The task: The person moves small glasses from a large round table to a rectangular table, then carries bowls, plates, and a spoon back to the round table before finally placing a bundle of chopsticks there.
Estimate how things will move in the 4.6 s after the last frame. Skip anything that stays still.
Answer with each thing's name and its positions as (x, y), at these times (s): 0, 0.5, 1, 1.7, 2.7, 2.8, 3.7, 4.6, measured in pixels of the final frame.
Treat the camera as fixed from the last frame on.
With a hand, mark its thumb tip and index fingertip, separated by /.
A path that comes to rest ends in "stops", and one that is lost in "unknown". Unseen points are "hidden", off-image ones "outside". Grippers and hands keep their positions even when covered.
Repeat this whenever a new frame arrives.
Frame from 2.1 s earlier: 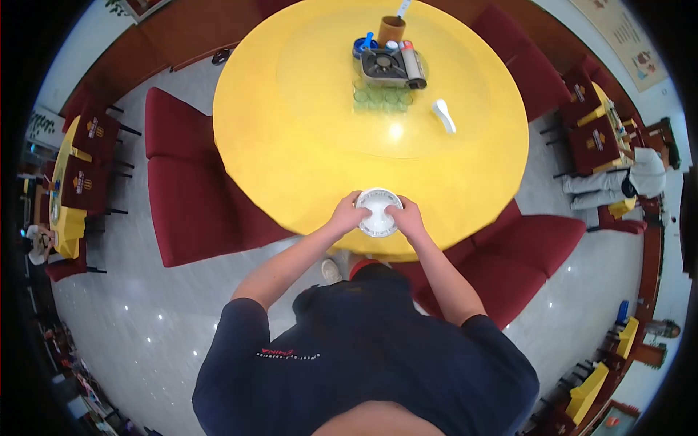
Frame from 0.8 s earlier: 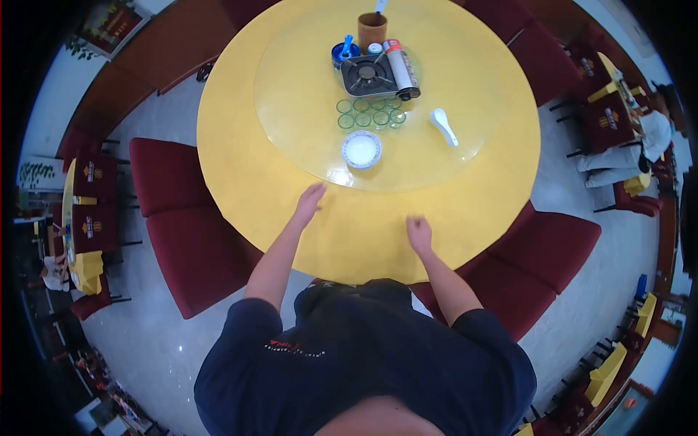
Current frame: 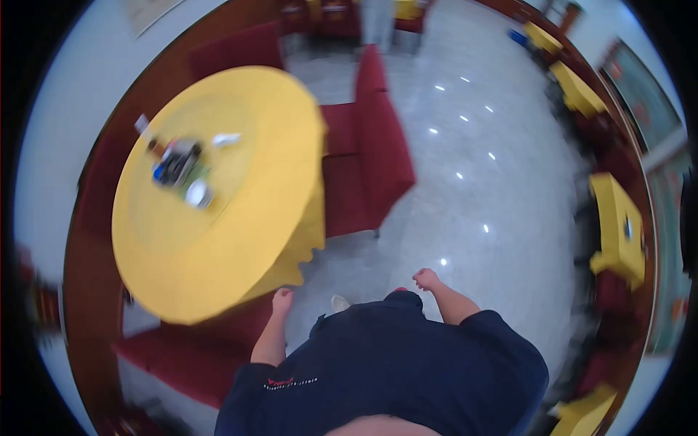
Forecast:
stack of blue-and-white plates: hidden (626, 229) (626, 229) (626, 229) (626, 229) (626, 229) (620, 230) (615, 216)
left hand: (292, 297)/(291, 297) (459, 267)/(457, 263) (418, 219)/(422, 217) (586, 225)/(585, 224) (597, 211)/(593, 210) (609, 216)/(605, 216) (613, 228)/(608, 227) (607, 225)/(598, 227)
right hand: (412, 278)/(414, 281) (483, 333)/(482, 336) (509, 328)/(505, 330) (540, 308)/(535, 311) (607, 262)/(604, 265) (614, 255)/(610, 258) (617, 237)/(614, 239) (605, 214)/(600, 213)

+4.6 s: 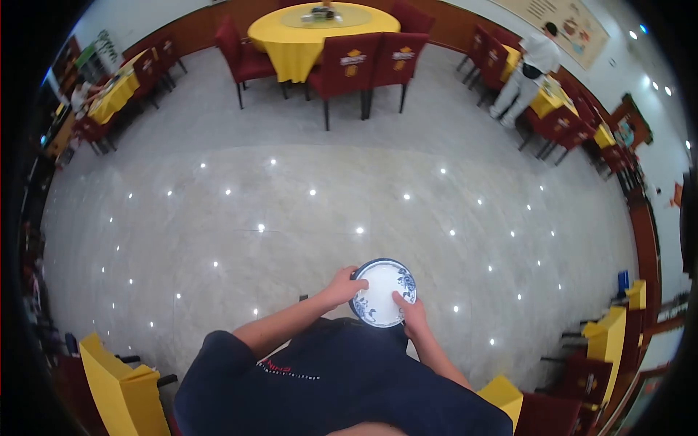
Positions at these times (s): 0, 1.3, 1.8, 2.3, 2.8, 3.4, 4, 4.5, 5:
stack of blue-and-white plates: (383, 292) (269, 81) (272, 52) (280, 34) (306, 30) (314, 30) stops
left hand: (363, 284)/(358, 272) (262, 91)/(264, 96) (264, 62)/(266, 66) (277, 42)/(279, 46) (302, 35)/(303, 40) (311, 38)/(310, 42) (310, 41)/(309, 44) (310, 38)/(308, 43) (271, 57)/(271, 60)
right hand: (393, 293)/(394, 289) (281, 87)/(287, 92) (281, 58)/(283, 60) (288, 39)/(292, 43) (314, 34)/(316, 37) (319, 33)/(323, 36) (318, 34)/(322, 36) (321, 33)/(327, 36) (314, 53)/(315, 55)

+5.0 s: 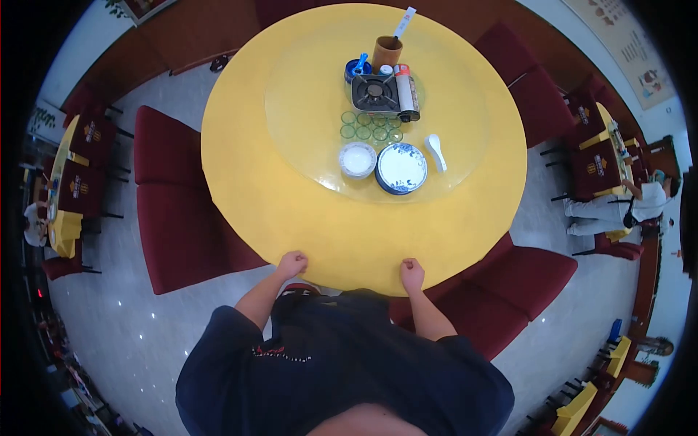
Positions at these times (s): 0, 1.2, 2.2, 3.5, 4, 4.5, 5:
left hand: (308, 264)/(308, 263) (331, 325)/(330, 324) (420, 410)/(419, 406) outside outside outside outside
right hand: (406, 262)/(407, 261) (358, 428)/(358, 424) outside outside outside stops

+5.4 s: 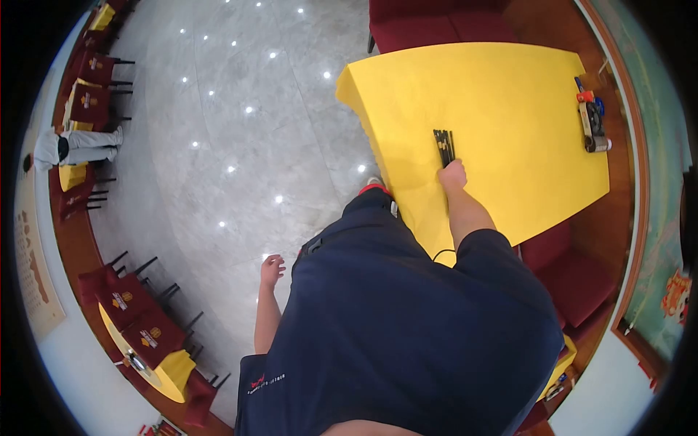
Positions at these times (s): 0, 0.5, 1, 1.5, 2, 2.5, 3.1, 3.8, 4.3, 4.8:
bundle of black chopsticks: (449, 169) (440, 181) (330, 193) (237, 345) (221, 350) (209, 382) (188, 383) (185, 397) (177, 392) (162, 378)
left hand: (280, 258)/(279, 256) (286, 273)/(287, 271) (260, 259)/(257, 252) (214, 333)/(214, 327) (201, 342)/(205, 334) (209, 379)/(210, 377) (201, 382)/(200, 381) (191, 390)/(192, 388) (181, 384)/(182, 384) (164, 372)/(165, 372)
right hand: (444, 170)/(455, 166) (439, 181)/(445, 175) (345, 184)/(343, 177) (250, 323)/(253, 315) (228, 342)/(230, 337) (223, 368)/(222, 363) (193, 369)/(193, 367) (191, 390)/(191, 389) (169, 358)/(167, 356) (177, 340)/(177, 339)

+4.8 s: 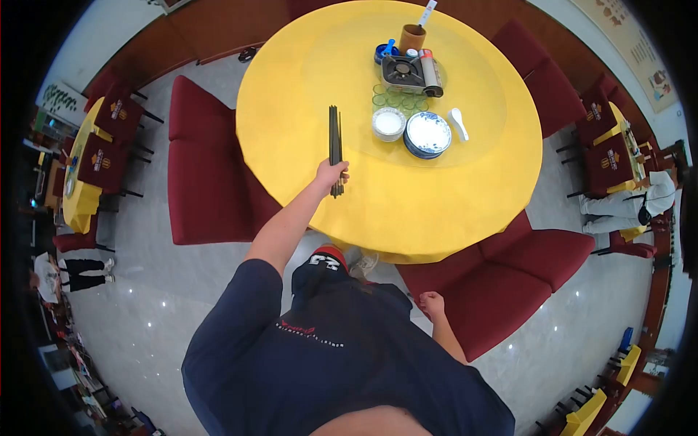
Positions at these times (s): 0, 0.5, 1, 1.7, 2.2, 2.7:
bundle of black chopsticks: (336, 152) (353, 117) (361, 109) (360, 105) (353, 103) (347, 99)
left hand: (347, 163)/(343, 166) (360, 128)/(356, 131) (361, 119)/(350, 117) (369, 113)/(346, 101) (356, 114)/(343, 100) (346, 126)/(336, 105)
right hand: (420, 297)/(421, 298) (406, 330)/(402, 332) (405, 297)/(405, 297) (391, 325)/(391, 324) (387, 320)/(387, 320) (388, 315)/(386, 314)

